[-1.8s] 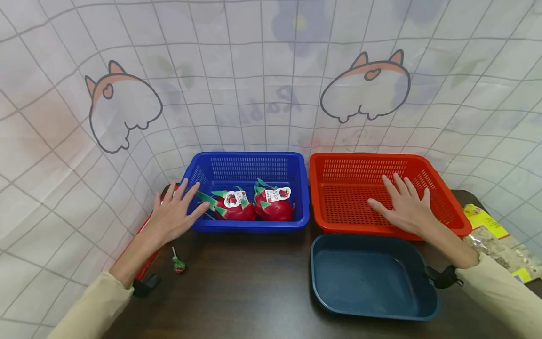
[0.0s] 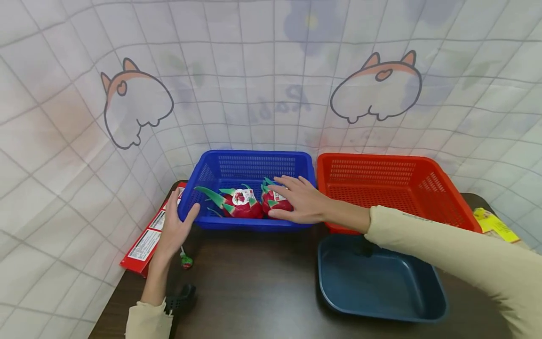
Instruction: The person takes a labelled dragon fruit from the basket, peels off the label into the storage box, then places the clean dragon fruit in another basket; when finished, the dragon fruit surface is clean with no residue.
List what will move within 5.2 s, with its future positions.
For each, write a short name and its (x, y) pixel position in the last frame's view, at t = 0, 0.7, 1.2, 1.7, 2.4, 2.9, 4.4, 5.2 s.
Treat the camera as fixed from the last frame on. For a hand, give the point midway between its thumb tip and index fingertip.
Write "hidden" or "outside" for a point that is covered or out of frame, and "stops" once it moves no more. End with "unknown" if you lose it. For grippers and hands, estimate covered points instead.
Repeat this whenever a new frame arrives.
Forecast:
right hand: (270, 199) (225, 190) (217, 191) (216, 186) (219, 196) (220, 196) (222, 193) (221, 184)

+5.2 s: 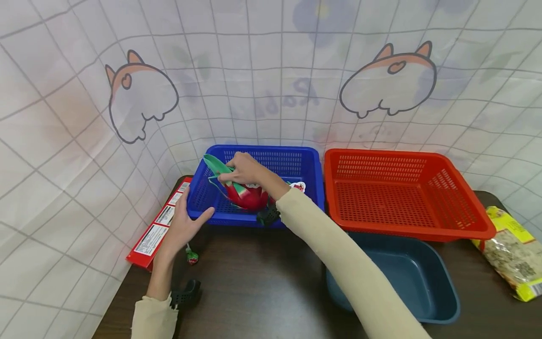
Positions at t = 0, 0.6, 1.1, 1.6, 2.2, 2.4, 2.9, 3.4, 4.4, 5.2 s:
red dragon fruit with green leaves: (247, 196) (247, 201) (254, 228) (261, 261) (264, 276) (264, 279) (265, 283) (264, 284) (262, 275) (264, 272)
right hand: (226, 179) (222, 188) (221, 216) (226, 250) (232, 270) (231, 273) (233, 277) (232, 276) (260, 253) (274, 254)

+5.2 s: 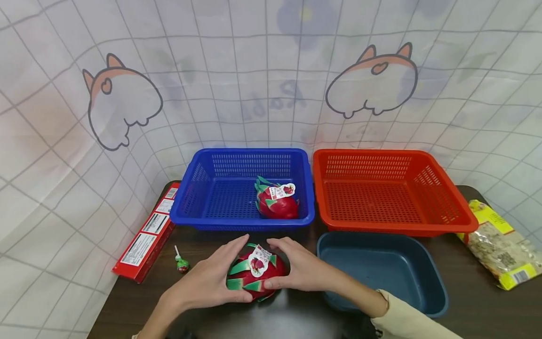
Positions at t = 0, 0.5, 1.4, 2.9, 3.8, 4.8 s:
right hand: (265, 258) (260, 254) (263, 246) stops

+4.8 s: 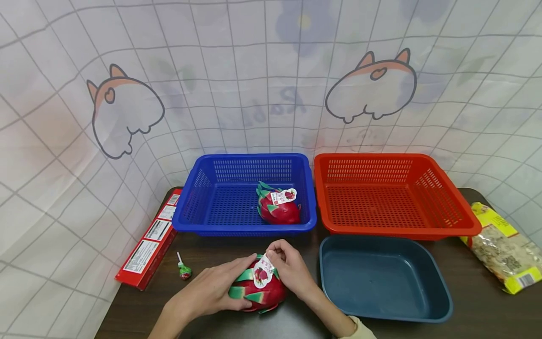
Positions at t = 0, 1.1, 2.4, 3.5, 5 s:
white fruit label sticker: (263, 271) (264, 271) (341, 243) (348, 266) (353, 265)
right hand: (266, 249) (267, 248) (347, 235) (353, 261) (383, 239)

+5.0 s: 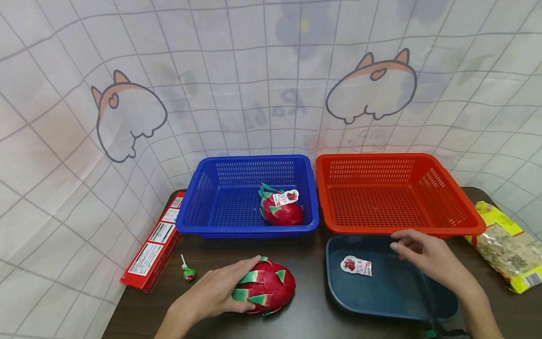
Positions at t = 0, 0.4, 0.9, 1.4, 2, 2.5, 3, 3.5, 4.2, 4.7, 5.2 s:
red dragon fruit with green leaves: (267, 285) (266, 285) (271, 289) (272, 290) (272, 290) (274, 288) (298, 245) (331, 212) (426, 175) (422, 175) (416, 186)
left hand: (259, 276) (259, 276) (262, 278) (260, 279) (262, 278) (260, 275) (283, 238) (316, 206) (406, 168) (413, 171) (408, 182)
right hand: (386, 240) (452, 212) (468, 213) (461, 217) stops

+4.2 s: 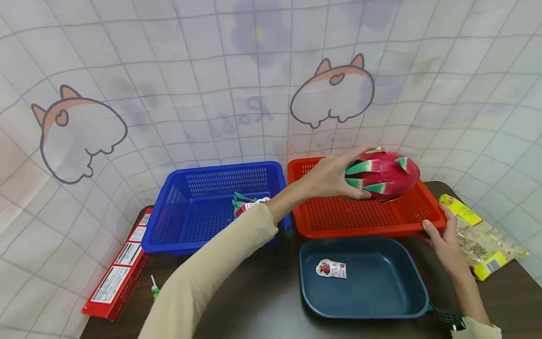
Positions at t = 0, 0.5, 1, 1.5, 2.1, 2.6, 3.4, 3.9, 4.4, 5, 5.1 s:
red dragon fruit with green leaves: (385, 175) (387, 174) (383, 185) (373, 184) (367, 187) (360, 190) (355, 191) stops
left hand: (368, 170) (379, 170) (376, 182) (365, 179) (361, 179) (354, 189) (305, 210) (275, 223) (245, 224) (199, 223) unknown
right hand: (423, 211) (423, 211) (424, 211) (424, 211) (422, 212) (424, 212) (406, 204) (359, 221) (330, 224) (278, 223) (268, 221)

